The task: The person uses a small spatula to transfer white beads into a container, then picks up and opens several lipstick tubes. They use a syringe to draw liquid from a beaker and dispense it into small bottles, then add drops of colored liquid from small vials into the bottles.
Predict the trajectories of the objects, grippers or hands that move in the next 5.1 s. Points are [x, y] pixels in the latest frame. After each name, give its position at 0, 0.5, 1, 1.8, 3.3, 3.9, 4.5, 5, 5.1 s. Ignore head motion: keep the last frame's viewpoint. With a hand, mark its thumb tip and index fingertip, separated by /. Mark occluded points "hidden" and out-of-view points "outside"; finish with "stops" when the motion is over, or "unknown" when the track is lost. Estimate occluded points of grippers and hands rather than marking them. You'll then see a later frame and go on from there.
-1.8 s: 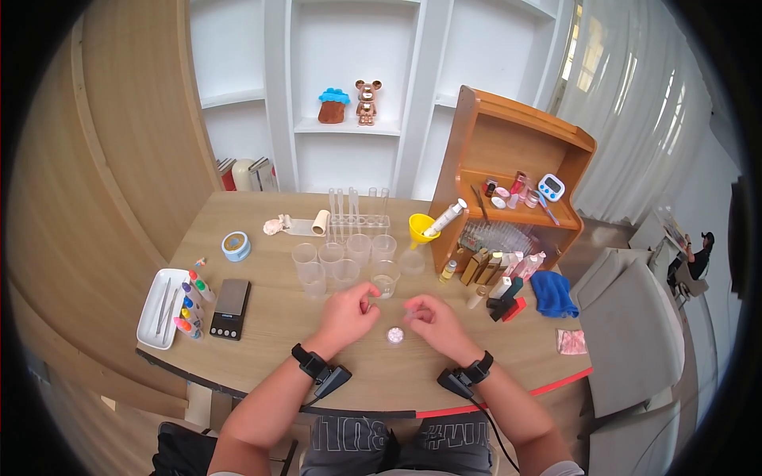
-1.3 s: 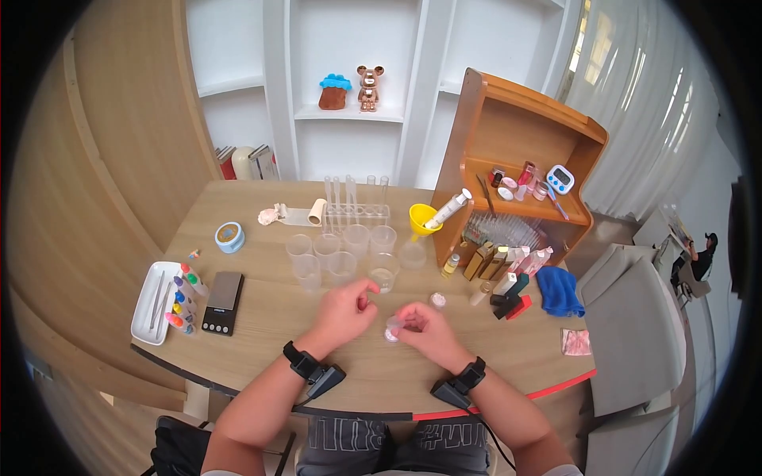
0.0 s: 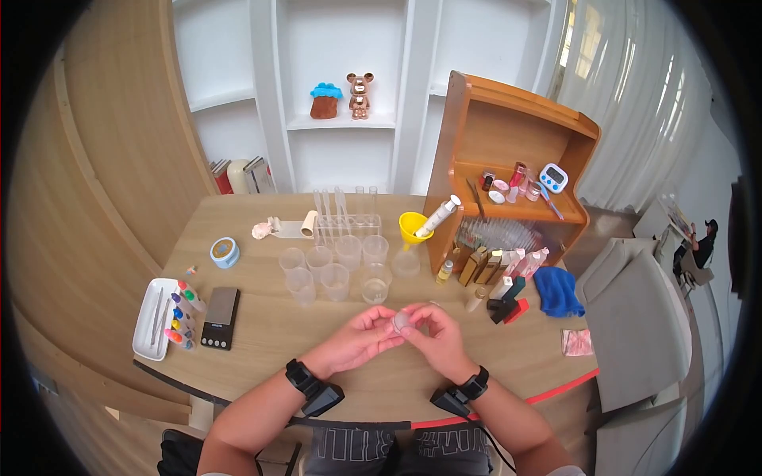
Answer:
small clear jar of pink cream: [401, 322] [399, 323] [397, 328] [396, 327] [457, 307] stops
small clear jar of pink cream: [433, 308] [433, 308] [433, 308] [433, 308] [433, 308] [430, 309] [378, 304] [351, 285] [352, 286]
clear round jar lid: [401, 319] [399, 320] [397, 325] [396, 324] [457, 303] stops
left hand: [389, 324]/[399, 316] [386, 321]/[400, 313] [385, 318]/[394, 320] [383, 315]/[395, 316] [359, 293]/[347, 314] [365, 301]/[353, 307] [363, 300]/[379, 288] [333, 283]/[350, 270] [334, 285]/[351, 271]
right hand: [402, 331]/[409, 321] [401, 332]/[407, 322] [398, 335]/[402, 316] [396, 335]/[398, 313] [451, 310]/[464, 297] [428, 312]/[435, 299] [380, 318]/[393, 283] [360, 334]/[359, 316] [361, 334]/[360, 318]

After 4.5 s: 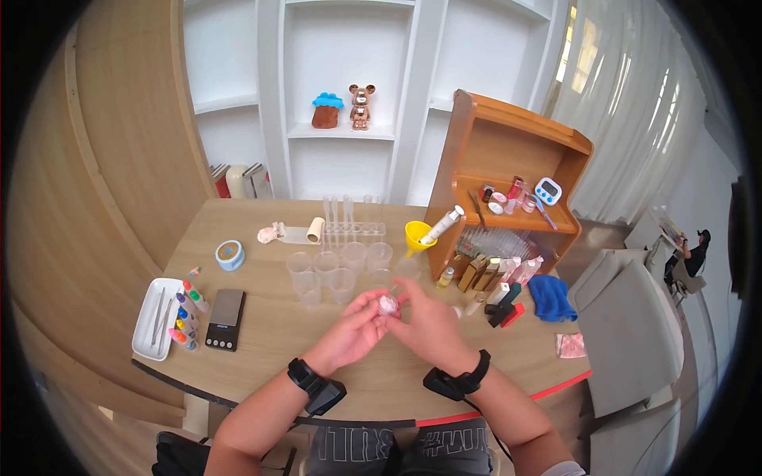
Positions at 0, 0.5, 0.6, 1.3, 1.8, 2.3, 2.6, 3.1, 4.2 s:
small clear jar of pink cream: [388, 305] [362, 287] [364, 288] [399, 315] [391, 308] [392, 309] [392, 310] [396, 310] [403, 316]
clear round jar lid: hidden hidden hidden [412, 304] [403, 333] stops
small metal spatula: [477, 208] [477, 208] [477, 208] [477, 208] [477, 208] [477, 204] [467, 237] [447, 296] [422, 329]
left hand: [372, 302]/[386, 291] [344, 285]/[360, 273] [345, 287]/[362, 274] [380, 311]/[396, 305] [372, 304]/[387, 296] [375, 313]/[390, 298] [373, 310]/[393, 302] [380, 314]/[397, 302] [400, 334]/[393, 313]
right hand: [390, 318]/[402, 285] [366, 335]/[365, 319] [368, 336]/[366, 320] [410, 314]/[417, 302] [419, 329]/[423, 318] [484, 230]/[484, 218] [517, 242]/[516, 236] [483, 280]/[473, 285] [407, 336]/[417, 326]

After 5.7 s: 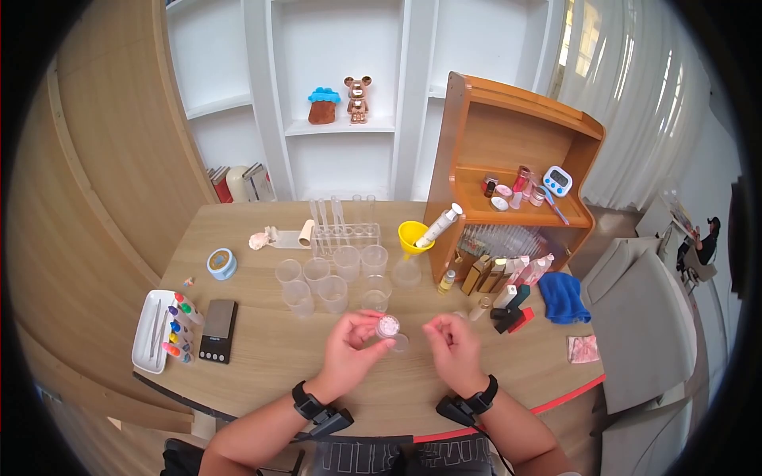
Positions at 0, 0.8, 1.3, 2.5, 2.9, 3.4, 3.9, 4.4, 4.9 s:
small metal spatula: hidden [444, 330] [425, 322] [417, 328] [417, 328] [418, 331] [426, 326] [423, 335] [419, 338]
left hand: [390, 343]/[377, 321] [364, 319]/[382, 317] [363, 317]/[380, 314] [368, 321]/[382, 308] [367, 322]/[377, 309] [372, 327]/[382, 307] [363, 315]/[386, 315] [363, 312]/[390, 323] [366, 315]/[392, 327]
right hand: [426, 330]/[430, 325] [482, 298]/[459, 308] [447, 325]/[430, 321] [429, 339]/[423, 334] [430, 340]/[424, 335] [429, 342]/[423, 337] [453, 326]/[436, 325] [446, 333]/[431, 336] [446, 335]/[430, 340]

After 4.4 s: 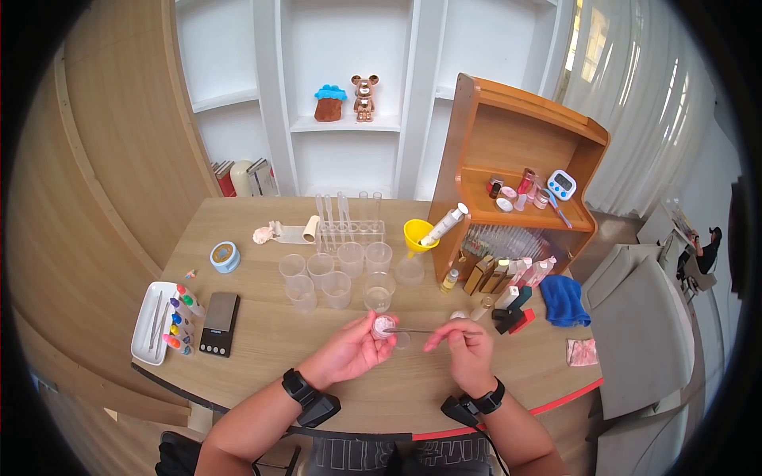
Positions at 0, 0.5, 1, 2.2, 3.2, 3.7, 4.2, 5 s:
left hand: [367, 308]/[393, 320] [369, 311]/[395, 324] [373, 316]/[393, 315] [381, 327]/[391, 315] [380, 325]/[392, 314] [372, 321]/[388, 309] stops
right hand: [450, 331]/[434, 334] [449, 333]/[433, 338] [448, 335]/[433, 337] [458, 320]/[447, 321] [460, 320]/[449, 322] [462, 320]/[450, 321] [460, 323]/[447, 327] [457, 323]/[445, 327]

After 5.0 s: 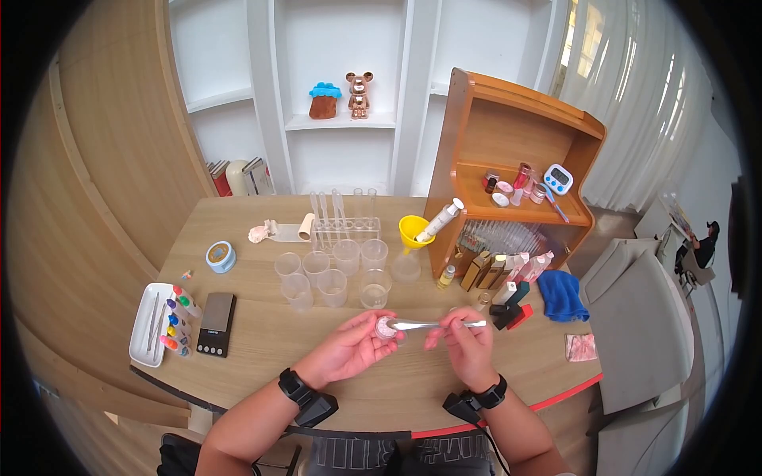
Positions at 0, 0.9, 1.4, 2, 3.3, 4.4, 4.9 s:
left hand: [368, 314]/[393, 316] [370, 316]/[393, 315] [371, 316]/[393, 314] [371, 318]/[392, 314] [362, 313]/[379, 310] stops

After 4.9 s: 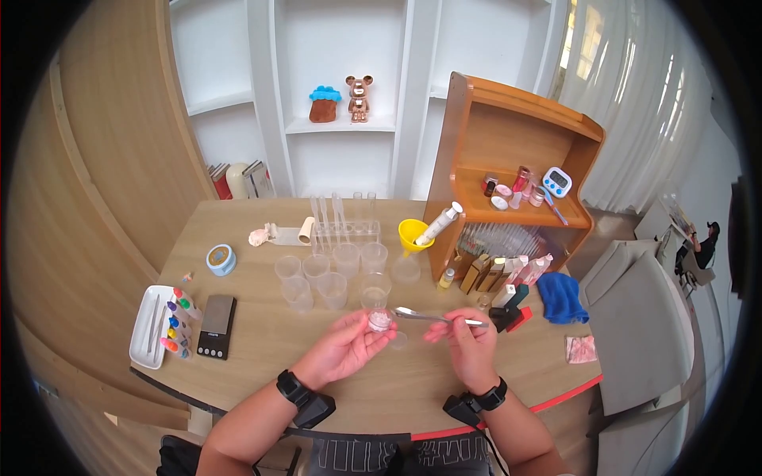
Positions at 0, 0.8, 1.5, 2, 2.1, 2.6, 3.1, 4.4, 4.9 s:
small clear jar of pink cream: [379, 320] [389, 333] [382, 326] [385, 324] [386, 324] [394, 332] [398, 336] [398, 334] [458, 314]
clear round jar lid: [398, 340] [398, 340] [398, 340] [404, 333] [412, 317] [395, 329] [398, 331] [398, 332] [458, 311]
small metal spatula: [438, 318] [486, 204] [477, 202] stops
left hand: [361, 314]/[384, 312] [372, 330]/[390, 319] [365, 320]/[386, 312] [368, 319]/[386, 310] [368, 322]/[387, 311] [379, 325]/[396, 318] [386, 334]/[400, 325] [385, 331]/[395, 327] [386, 336]/[393, 333]
right hand: [457, 319]/[443, 316] [491, 219]/[494, 210] [457, 268]/[467, 243] [406, 338]/[402, 320] [412, 329]/[408, 305] [402, 341]/[395, 317] [408, 342]/[405, 326] [397, 342]/[400, 321] [463, 317]/[461, 307]

